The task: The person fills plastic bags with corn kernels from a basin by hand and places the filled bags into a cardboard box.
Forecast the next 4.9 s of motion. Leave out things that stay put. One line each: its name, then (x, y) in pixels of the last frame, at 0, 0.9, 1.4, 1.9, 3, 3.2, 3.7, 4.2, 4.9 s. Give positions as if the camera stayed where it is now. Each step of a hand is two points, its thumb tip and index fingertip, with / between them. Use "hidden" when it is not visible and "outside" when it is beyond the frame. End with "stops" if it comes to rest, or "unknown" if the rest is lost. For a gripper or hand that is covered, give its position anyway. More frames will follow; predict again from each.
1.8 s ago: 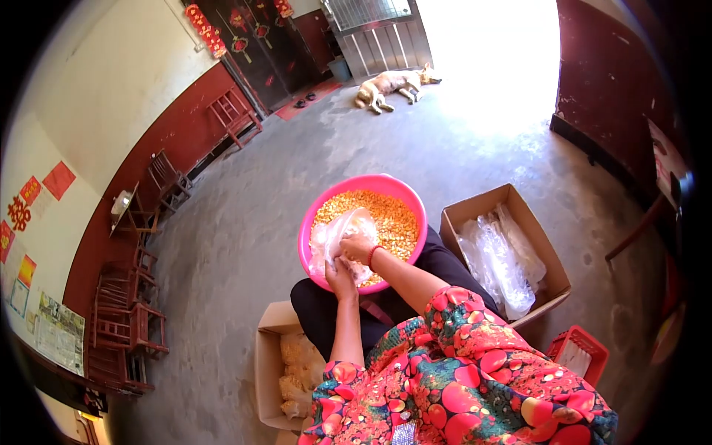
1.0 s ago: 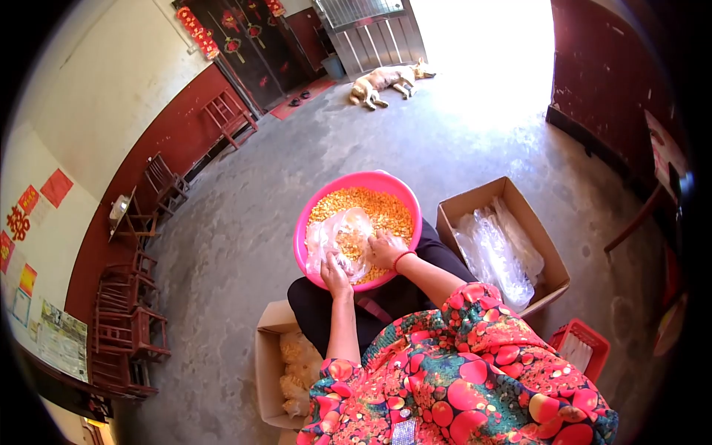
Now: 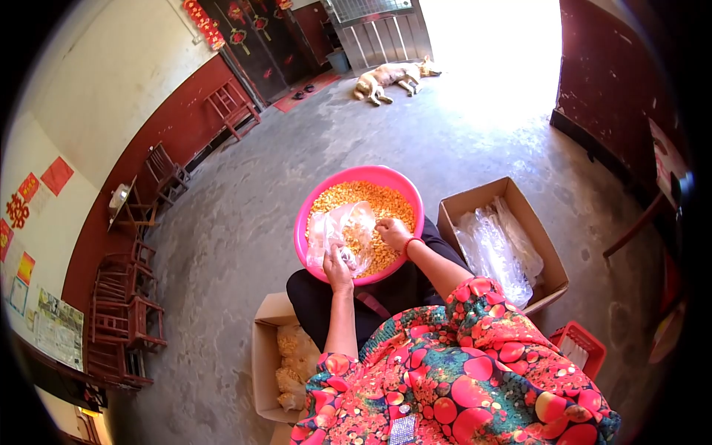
left hand: (333, 246)/(341, 246) (331, 246)/(341, 247) (325, 245)/(337, 246) (325, 251)/(315, 235) (323, 253)/(307, 244) (322, 252)/(306, 242) (333, 254)/(314, 237) (334, 257)/(333, 250) (334, 260)/(324, 242)
right hand: (376, 227)/(376, 230) (349, 236)/(348, 240) (340, 238)/(336, 237) (372, 229)/(359, 209) (350, 206)/(350, 202) (376, 210)/(372, 200) (385, 232)/(384, 225) (382, 221)/(384, 222) (362, 214)/(359, 219)

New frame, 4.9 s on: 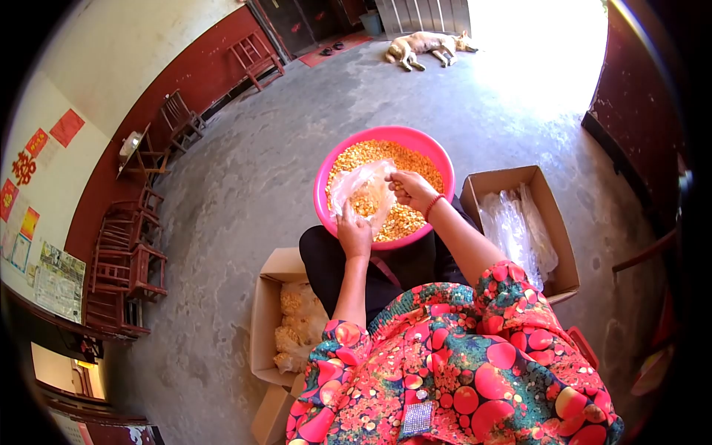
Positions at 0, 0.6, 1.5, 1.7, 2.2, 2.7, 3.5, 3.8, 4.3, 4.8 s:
left hand: (356, 220)/(347, 199) (355, 221)/(346, 199) (363, 224)/(358, 200) (365, 223)/(359, 201) (367, 221)/(357, 200) (367, 223)/(359, 202) (372, 219)/(362, 210) (373, 218)/(361, 211) (371, 221)/(365, 218) (372, 220)/(368, 219)
right hand: (392, 175)/(388, 180) (367, 170)/(362, 175) (401, 207)/(400, 201) (403, 207)/(402, 204) (405, 194)/(408, 195) (405, 195)/(405, 200) stops

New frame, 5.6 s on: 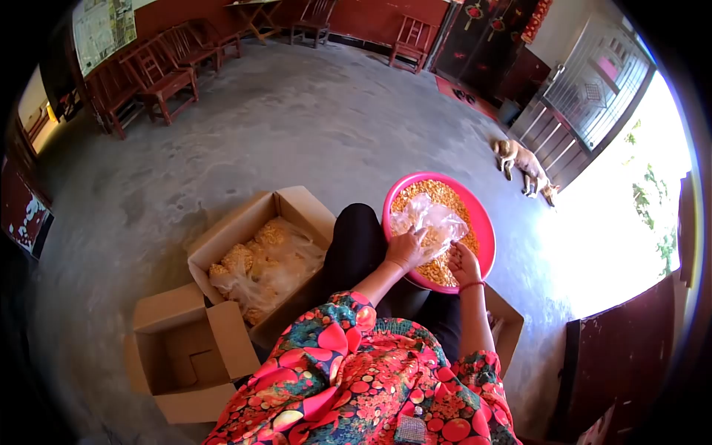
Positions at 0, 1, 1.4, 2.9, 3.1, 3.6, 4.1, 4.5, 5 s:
right hand: (457, 242)/(452, 243) (453, 225)/(447, 224) (448, 253)/(449, 253) (449, 229)/(445, 234) (446, 226)/(442, 228) (452, 224)/(447, 221) (452, 255)/(453, 252) (439, 254)/(441, 256) (464, 248)/(458, 249)

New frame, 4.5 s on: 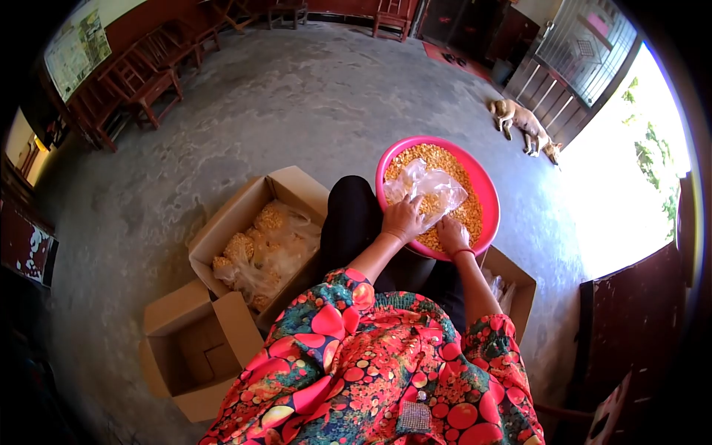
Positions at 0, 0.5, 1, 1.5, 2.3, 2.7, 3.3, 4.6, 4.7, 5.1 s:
right hand: (440, 220)/(442, 223) (466, 212)/(459, 213) (451, 200)/(445, 203) (455, 185)/(448, 183) (438, 225)/(443, 227) (431, 225)/(436, 229) (445, 218)/(441, 220) (455, 216)/(452, 218) (453, 215)/(450, 217) (437, 188)/(439, 183)

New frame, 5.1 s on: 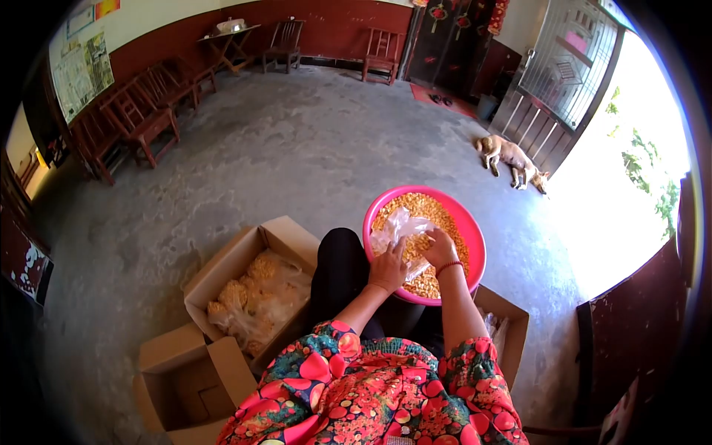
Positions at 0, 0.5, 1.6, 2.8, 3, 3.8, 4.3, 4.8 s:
clear plastic bag: (402, 239) (412, 240) (412, 240) (407, 239) (406, 240) (406, 240) (414, 243) (419, 245)
left hand: (402, 263)/(401, 235) (404, 263)/(404, 235) (402, 262)/(404, 238) (401, 263)/(404, 240) (401, 264)/(404, 240) (402, 264)/(404, 241) (404, 262)/(409, 254) (405, 264)/(409, 260)
right hand: (423, 236)/(424, 231) (448, 263)/(450, 266) (446, 258)/(439, 262) (430, 238)/(426, 242) (429, 238)/(426, 241) (445, 231)/(440, 233) (437, 267)/(437, 267) (426, 268)/(428, 270)

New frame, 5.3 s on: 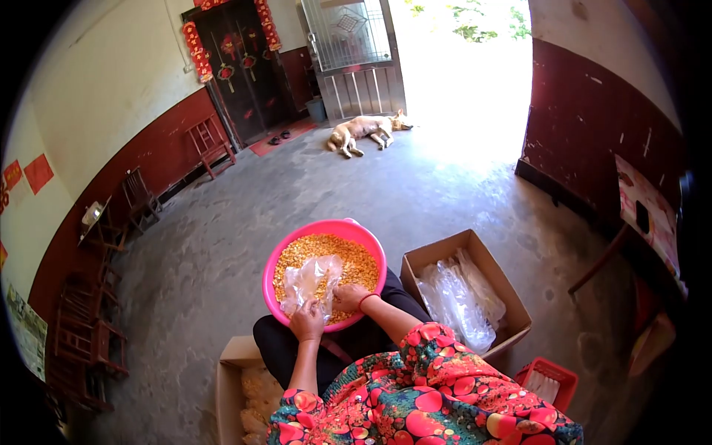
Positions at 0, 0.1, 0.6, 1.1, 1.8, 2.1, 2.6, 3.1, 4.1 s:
left hand: (313, 308)/(315, 303) (313, 307)/(315, 302) (312, 308)/(315, 303) (312, 307)/(314, 303) (313, 308)/(316, 304) (313, 308)/(315, 304) (314, 307)/(316, 303) (314, 307)/(316, 304) (311, 308)/(300, 293)
right hand: (333, 304)/(339, 297) (334, 305)/(340, 298) (338, 290)/(342, 291) (337, 283)/(340, 285) (344, 274)/(341, 278) (338, 280)/(339, 283) (338, 280)/(333, 283) (336, 281)/(332, 283) (311, 282)/(311, 275)

